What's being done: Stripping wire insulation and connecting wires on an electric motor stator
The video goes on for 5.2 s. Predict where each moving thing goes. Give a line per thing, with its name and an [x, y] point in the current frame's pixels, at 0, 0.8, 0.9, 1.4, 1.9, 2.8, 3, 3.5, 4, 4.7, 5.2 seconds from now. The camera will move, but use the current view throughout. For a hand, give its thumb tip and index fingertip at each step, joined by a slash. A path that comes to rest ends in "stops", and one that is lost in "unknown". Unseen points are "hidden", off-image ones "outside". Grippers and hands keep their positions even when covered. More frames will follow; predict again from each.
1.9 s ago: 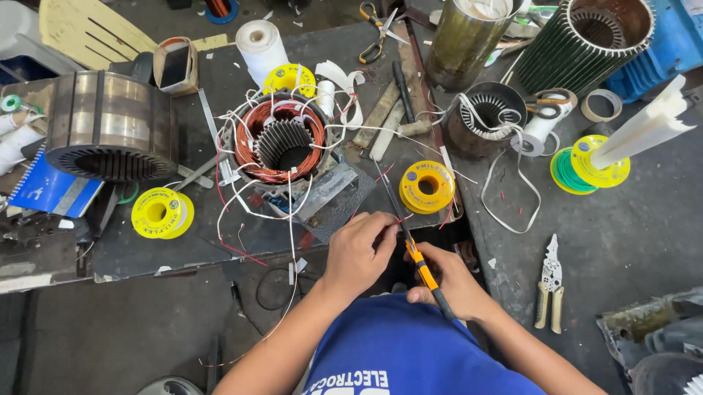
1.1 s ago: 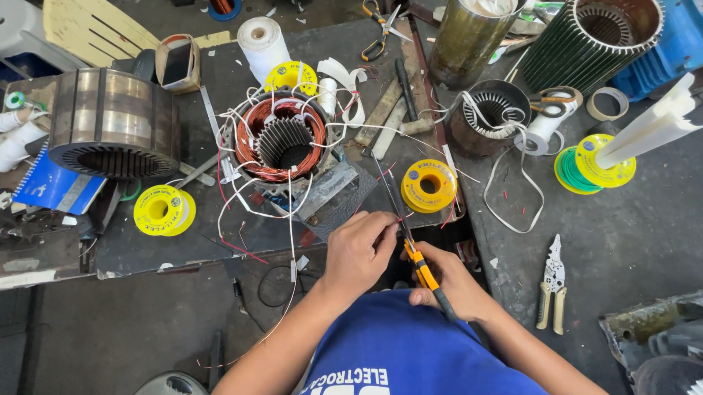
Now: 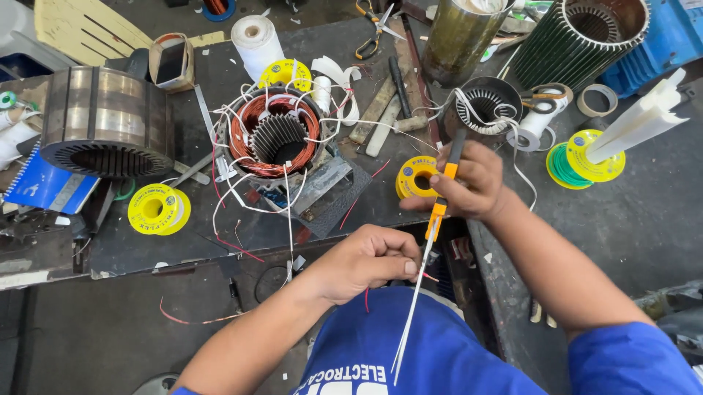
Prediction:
large scissors with orange and black handles: [433, 230] [444, 223] [444, 224] [428, 223] [445, 215] [429, 239] [422, 239] [401, 267] [450, 230] [555, 241] hidden
short red insulated wire: [367, 296] [362, 308] [361, 308] [339, 322] [340, 303] [349, 336] [324, 361] [382, 272] [359, 264] [375, 242] [333, 286]
left hand: [417, 263]/[423, 268] [425, 267]/[431, 271] [426, 272]/[421, 276] [404, 232]/[412, 219] [423, 262]/[415, 273] [418, 288]/[404, 307] [402, 280]/[406, 294] [396, 266]/[378, 280] [384, 259]/[342, 280] [375, 242]/[384, 256] [333, 292]/[337, 302]
right hand: [431, 197]/[427, 185] [435, 162]/[443, 174] [415, 165]/[439, 172] [407, 219]/[423, 190] [440, 155]/[432, 172] [401, 209]/[420, 197] [404, 231]/[413, 204] [388, 300]/[384, 254] [423, 267]/[433, 235] [540, 235]/[540, 214] [331, 280]/[332, 274]

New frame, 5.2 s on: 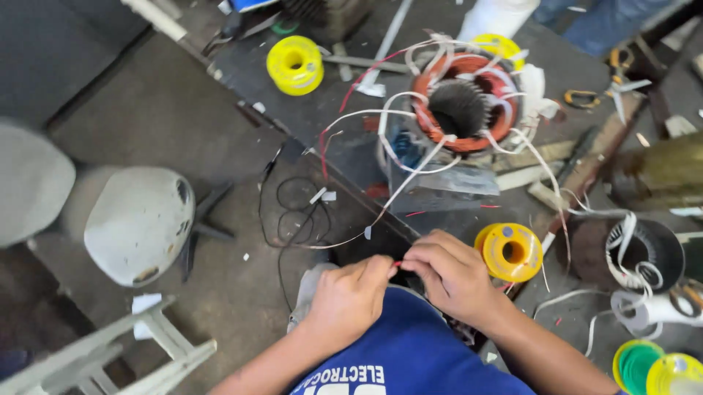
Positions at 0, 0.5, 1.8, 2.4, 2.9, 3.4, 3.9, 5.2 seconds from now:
short red insulated wire: [397, 264] [242, 171] [369, 206] [361, 201] [399, 265] [366, 208] [369, 204] [369, 203]
white-sleeved copper stator lead wire: [390, 203] [378, 212] [378, 198] [394, 169] [382, 172] [392, 174] [387, 188] [378, 193]
left hand: [389, 268]/[384, 277] [229, 184]/[230, 185] [362, 217]/[366, 216] [357, 207]/[369, 213] [389, 266]/[388, 267] [370, 211]/[354, 197] [369, 208]/[363, 201] [369, 211]/[368, 204]
right hand: [405, 262]/[408, 257] [372, 197]/[382, 194] [376, 201]/[374, 200] [401, 227]/[388, 214] [385, 197]/[369, 188] [387, 186]/[377, 186] [382, 200]/[368, 179] [374, 202]/[368, 206]

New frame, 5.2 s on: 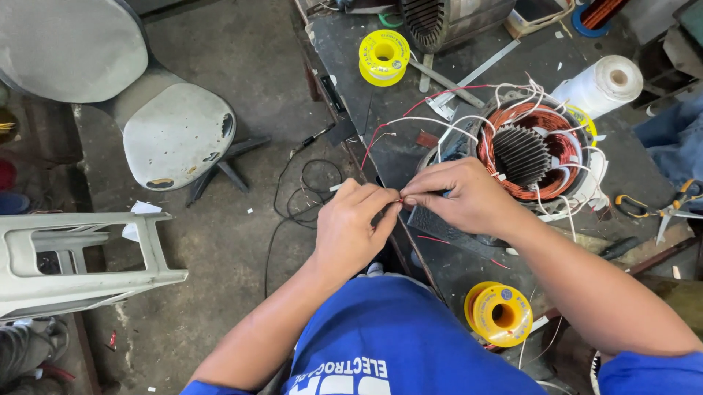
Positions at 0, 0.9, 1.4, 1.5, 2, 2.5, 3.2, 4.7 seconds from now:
short red insulated wire: [400, 199] [386, 232] [401, 200] [332, 181] [404, 202] [410, 195] [339, 180] [418, 202]
white-sleeved copper stator lead wire: [409, 196] [406, 199] [404, 200] [404, 196] [411, 201] [415, 195] [419, 198] [431, 197]
left hand: [397, 206]/[399, 200] [403, 205]/[412, 202] [394, 202]/[395, 205] [395, 205]/[397, 201] [397, 203]/[404, 198] [401, 202]/[407, 195] [409, 199]/[410, 195] [417, 202]/[419, 201]
right hand: [404, 200]/[398, 201] [418, 203]/[409, 195] [407, 196]/[406, 198] [408, 194]/[418, 205] [417, 201]/[406, 198] [418, 188]/[423, 204] [418, 194]/[435, 213] [434, 191]/[439, 200]

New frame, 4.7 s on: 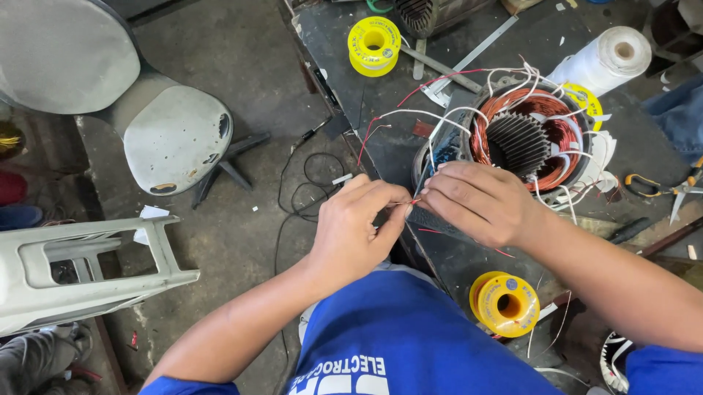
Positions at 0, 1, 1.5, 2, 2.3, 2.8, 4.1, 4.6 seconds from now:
short red insulated wire: [406, 203] [310, 202] [404, 225] [405, 217] [410, 217] [411, 221] [361, 248] [409, 233]
white-sleeved copper stator lead wire: [420, 197] [488, 173] [410, 224] [413, 217] [416, 211] [416, 212] [492, 174] [423, 228]
left hand: [405, 203]/[408, 202] [404, 217]/[404, 229] [392, 231]/[392, 241] [398, 224]/[401, 219] [402, 222]/[407, 223] [403, 225]/[408, 226] [415, 197]/[412, 197] [402, 240]/[409, 235]
right hand: [422, 191]/[428, 200] [413, 217]/[418, 214] [414, 222]/[407, 222] [419, 215]/[414, 213] [419, 217]/[421, 216] [421, 219]/[418, 214] [422, 229]/[415, 229] [423, 227]/[416, 223]

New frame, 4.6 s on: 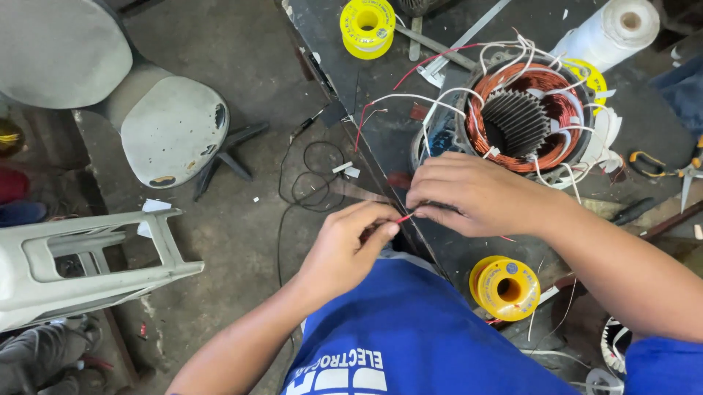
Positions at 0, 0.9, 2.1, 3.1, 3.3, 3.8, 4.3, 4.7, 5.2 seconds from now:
short red insulated wire: [401, 219] [400, 218] [315, 205] [366, 207] [366, 203] [359, 261] [360, 198] stops
white-sleeved copper stator lead wire: [415, 214] [434, 198] [423, 180] [426, 180] [428, 178] [422, 170] [398, 182] [462, 152] [423, 168]
left hand: [394, 227]/[402, 221] [394, 219]/[399, 219] [390, 204]/[386, 209] [385, 201]/[392, 204] [384, 199]/[390, 205] [380, 194]/[387, 193] [380, 194]/[385, 188] stops
right hand: [415, 212]/[407, 209] [422, 255]/[416, 257] [386, 189]/[385, 195] [404, 218]/[397, 219] [396, 209]/[389, 201] [370, 168]/[363, 164] [417, 188]/[399, 171] [399, 203]/[392, 201] [384, 184]/[378, 178]

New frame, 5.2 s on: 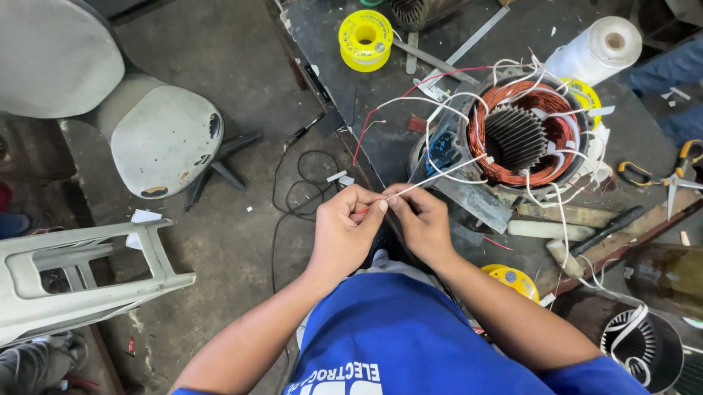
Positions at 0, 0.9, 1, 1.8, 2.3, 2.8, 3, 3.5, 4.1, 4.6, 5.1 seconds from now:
short red insulated wire: [361, 212] [360, 205] [359, 206] [360, 205] [352, 263] [358, 205] [357, 206] [362, 211] [347, 264] [359, 205] [363, 207]
white-sleeved copper stator lead wire: [426, 181] [393, 193] [396, 190] [429, 180] [425, 177] [393, 193] [388, 196] [427, 185] [424, 181] [393, 194] [428, 182]
right hand: [387, 197]/[381, 191] [385, 188]/[375, 179] [385, 187]/[391, 187] [389, 212]/[382, 208] [369, 170]/[361, 153] [382, 183]/[376, 173] [396, 202]/[403, 197] [387, 213]/[381, 211] [378, 174]/[371, 152] [391, 182]/[378, 175] [400, 218]/[397, 217]

